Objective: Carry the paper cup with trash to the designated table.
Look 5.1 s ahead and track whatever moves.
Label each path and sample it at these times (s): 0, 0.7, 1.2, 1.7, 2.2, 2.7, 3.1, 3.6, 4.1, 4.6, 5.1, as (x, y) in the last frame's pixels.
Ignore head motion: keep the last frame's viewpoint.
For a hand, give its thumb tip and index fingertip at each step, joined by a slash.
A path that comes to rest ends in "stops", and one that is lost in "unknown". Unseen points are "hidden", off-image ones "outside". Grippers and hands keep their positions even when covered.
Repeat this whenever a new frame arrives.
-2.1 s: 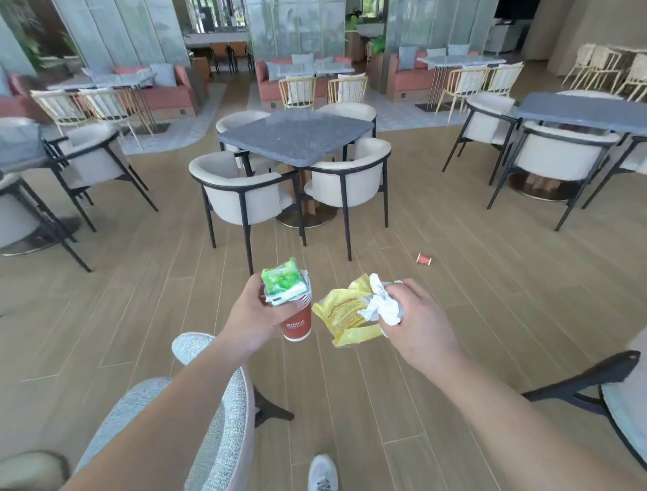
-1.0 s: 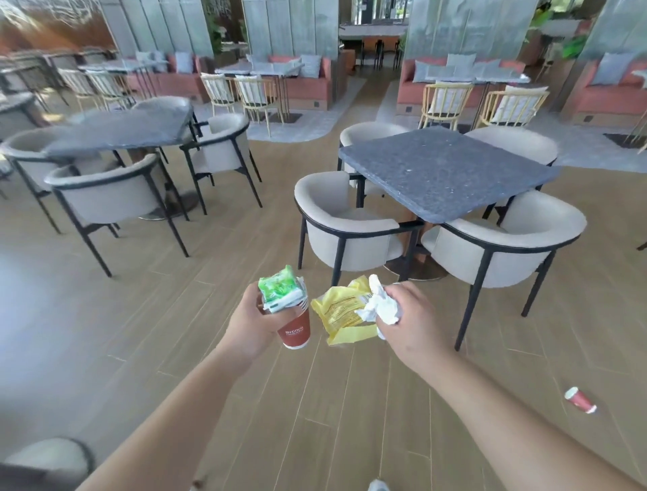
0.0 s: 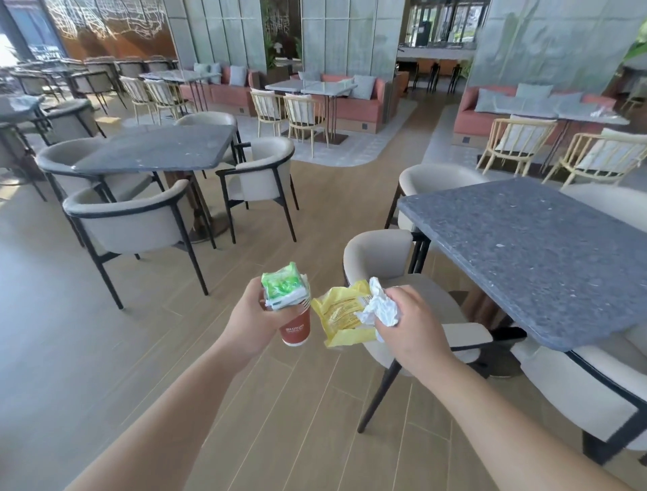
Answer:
stacked red paper cups stuffed with trash: (290, 304) (238, 195) (261, 144) (273, 124) (273, 107) (300, 99) (314, 86) (312, 87) (313, 77) (312, 81) (307, 74)
yellow wrapper with crumpled white tissue: (353, 313) (276, 197) (289, 151) (288, 136) (289, 108) (312, 105) (325, 93) (326, 93) (324, 83) (323, 82) (317, 77)
left hand: (303, 306)/(283, 283) (246, 195)/(235, 183) (268, 144)/(257, 135) (278, 123)/(272, 121) (277, 107)/(273, 102) (304, 98)/(299, 96) (318, 86)/(312, 82) (315, 86)/(310, 85) (315, 75)/(311, 76) (314, 80)/(309, 78) (310, 73)/(304, 71)
right hand: (379, 319)/(379, 311) (293, 202)/(291, 193) (301, 154)/(301, 149) (298, 137)/(296, 133) (299, 111)/(296, 104) (320, 107)/(319, 103) (334, 95)/(331, 90) (333, 93)/(332, 90) (331, 84)/(330, 80) (330, 83)/(328, 79) (322, 78)/(320, 74)

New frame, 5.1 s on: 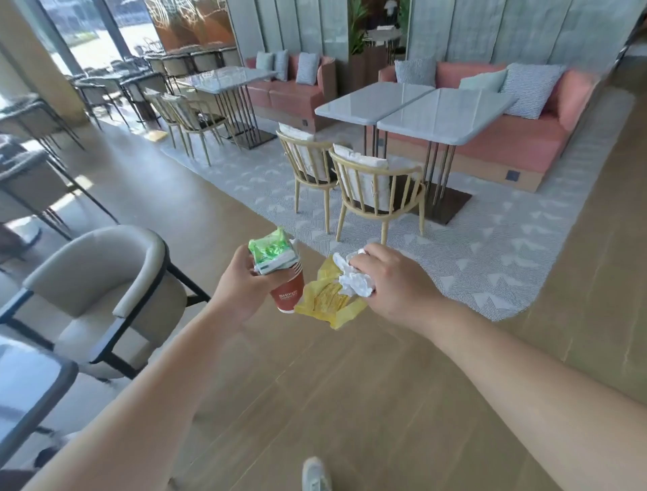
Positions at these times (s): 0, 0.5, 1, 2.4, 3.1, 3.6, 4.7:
stacked red paper cups stuffed with trash: (280, 269) (234, 199) (191, 162) (144, 122) (113, 112) (111, 97) (75, 91)
yellow wrapper with crumpled white tissue: (336, 291) (269, 211) (220, 170) (163, 121) (130, 115) (126, 99) (86, 96)
left hand: (297, 270)/(273, 249) (242, 197)/(229, 189) (200, 160)/(186, 154) (149, 119)/(140, 116) (119, 111)/(108, 108) (116, 97)/(106, 93) (79, 93)/(72, 88)
right hand: (368, 289)/(358, 273) (289, 207)/(284, 197) (234, 165)/(232, 159) (171, 115)/(168, 112) (137, 111)/(135, 109) (131, 95)/(130, 93) (91, 92)/(89, 91)

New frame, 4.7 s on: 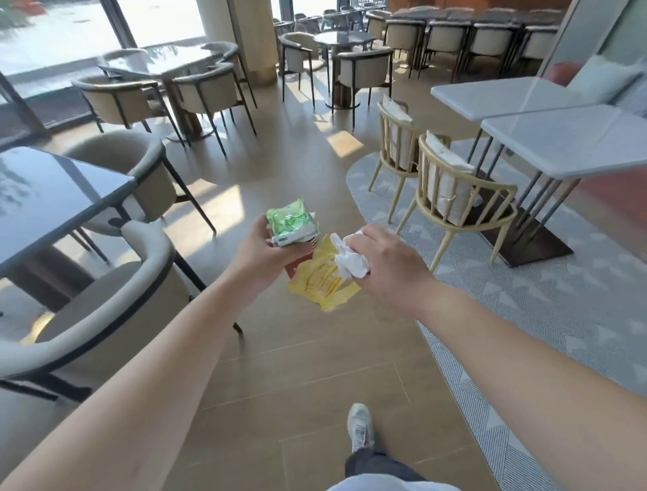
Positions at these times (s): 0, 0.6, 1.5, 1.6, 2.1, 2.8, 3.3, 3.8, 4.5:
stacked red paper cups stuffed with trash: (295, 239) (278, 139) (263, 82) (264, 77) (286, 63) (327, 37) (342, 33) (356, 22) (393, 11)
yellow wrapper with crumpled white tissue: (328, 272) (299, 157) (281, 92) (280, 85) (300, 74) (340, 51) (351, 42) (365, 30) (398, 20)
left hand: (309, 249)/(291, 222) (290, 143)/(275, 132) (270, 80)/(263, 77) (270, 76)/(264, 71) (291, 63)/(286, 59) (331, 33)/(327, 33) (344, 30)/(343, 30) (358, 19)/(357, 19) (395, 9)/(395, 9)
right hand: (355, 265)/(349, 248) (313, 151)/(310, 144) (291, 89)/(290, 83) (290, 82)/(289, 76) (308, 72)/(309, 69) (347, 49)/(347, 46) (357, 40)/(358, 38) (371, 29)/(371, 26) (404, 20)/(405, 17)

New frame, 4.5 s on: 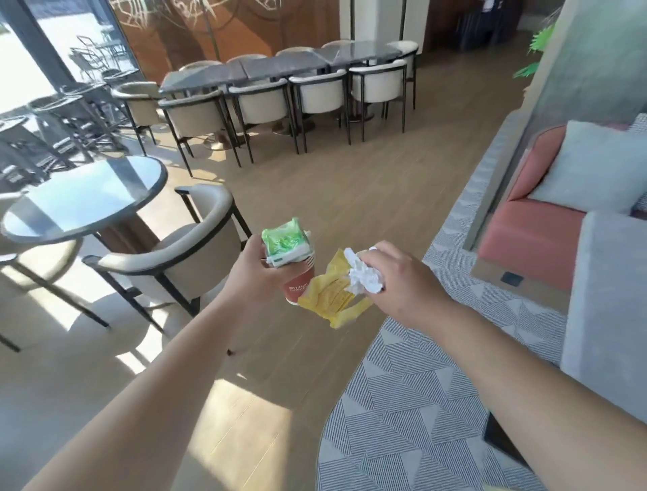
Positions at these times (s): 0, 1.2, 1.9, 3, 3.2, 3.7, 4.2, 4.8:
stacked red paper cups stuffed with trash: (291, 260) (338, 113) (370, 68) (395, 38) (401, 44) (430, 28) (440, 24) (445, 11)
yellow wrapper with crumpled white tissue: (340, 289) (350, 135) (381, 88) (398, 52) (405, 54) (435, 40) (446, 35) (449, 23)
left hand: (308, 265)/(285, 238) (343, 114)/(337, 105) (375, 65)/(367, 63) (398, 38)/(395, 34) (404, 44)/(401, 40) (432, 30)/(428, 25) (444, 23)/(440, 21) (448, 9)/(445, 9)
right hand: (367, 283)/(363, 268) (364, 133)/(364, 127) (392, 86)/(390, 82) (406, 50)/(406, 47) (413, 52)/(412, 50) (442, 40)/(441, 36) (453, 33)/(452, 31) (455, 21)/(454, 19)

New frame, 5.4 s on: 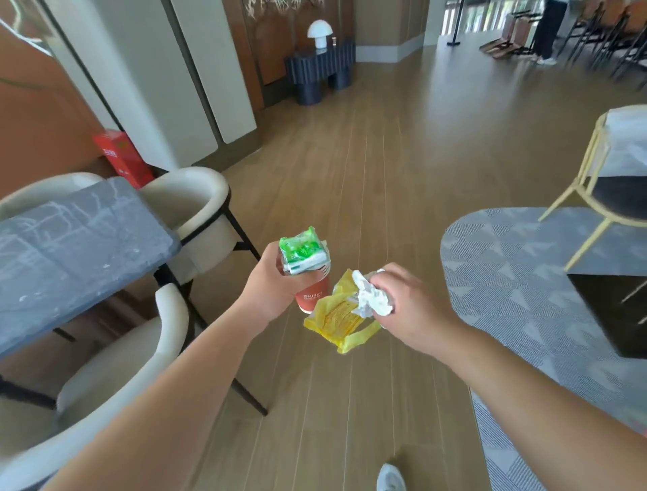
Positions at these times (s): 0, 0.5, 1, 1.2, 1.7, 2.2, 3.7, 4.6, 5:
stacked red paper cups stuffed with trash: (308, 269) (328, 170) (303, 110) (296, 104) (305, 89) (316, 62) (299, 49) (305, 38) (300, 33)
yellow wrapper with crumpled white tissue: (347, 310) (356, 196) (324, 130) (313, 121) (320, 101) (328, 73) (306, 51) (311, 37) (307, 33)
left hand: (320, 272)/(299, 250) (338, 172)/(321, 159) (309, 110)/(299, 101) (302, 105)/(292, 96) (311, 90)/(302, 83) (321, 58)/(314, 62) (302, 49)/(298, 48) (307, 37)/(304, 36) (303, 32)/(300, 31)
right hand: (376, 307)/(368, 294) (377, 191)/(370, 182) (340, 127)/(334, 121) (327, 118)/(322, 112) (332, 100)/(327, 94) (337, 73)/(334, 66) (313, 52)/(310, 47) (315, 36)/(315, 34) (312, 33)/(310, 29)

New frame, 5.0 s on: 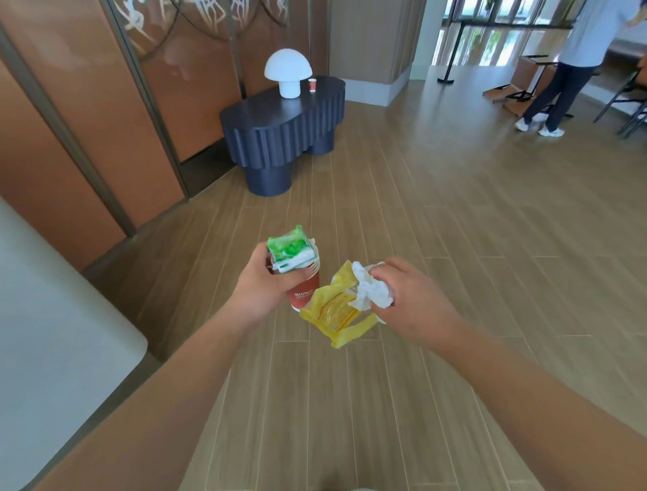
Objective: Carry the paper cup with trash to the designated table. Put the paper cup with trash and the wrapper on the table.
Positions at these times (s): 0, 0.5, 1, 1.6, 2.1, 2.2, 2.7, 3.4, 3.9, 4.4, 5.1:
stacked red paper cups stuffed with trash: (296, 267) (304, 193) (335, 135) (309, 106) (294, 86) (293, 87) (292, 68) (270, 71) (254, 75) (252, 87) (253, 95)
yellow wrapper with crumpled white tissue: (345, 303) (335, 210) (363, 139) (328, 107) (309, 84) (307, 84) (306, 68) (283, 72) (269, 77) (266, 97) (267, 96)
left hand: (312, 271)/(291, 246) (319, 189)/(303, 180) (349, 125)/(334, 123) (317, 95)/(306, 96) (300, 80)/(293, 76) (298, 82)/(291, 78) (298, 62)/(291, 60) (275, 67)/(268, 64) (258, 73)/(251, 69) (259, 86)/(250, 84) (259, 97)/(248, 97)
right hand: (373, 296)/(370, 291) (355, 209)/(350, 200) (378, 137)/(374, 131) (339, 103)/(335, 100) (319, 83)/(317, 80) (317, 84)/(315, 81) (314, 67)/(312, 64) (291, 71)/(288, 69) (275, 76)/(273, 73) (272, 95)/(269, 95) (271, 95)/(268, 95)

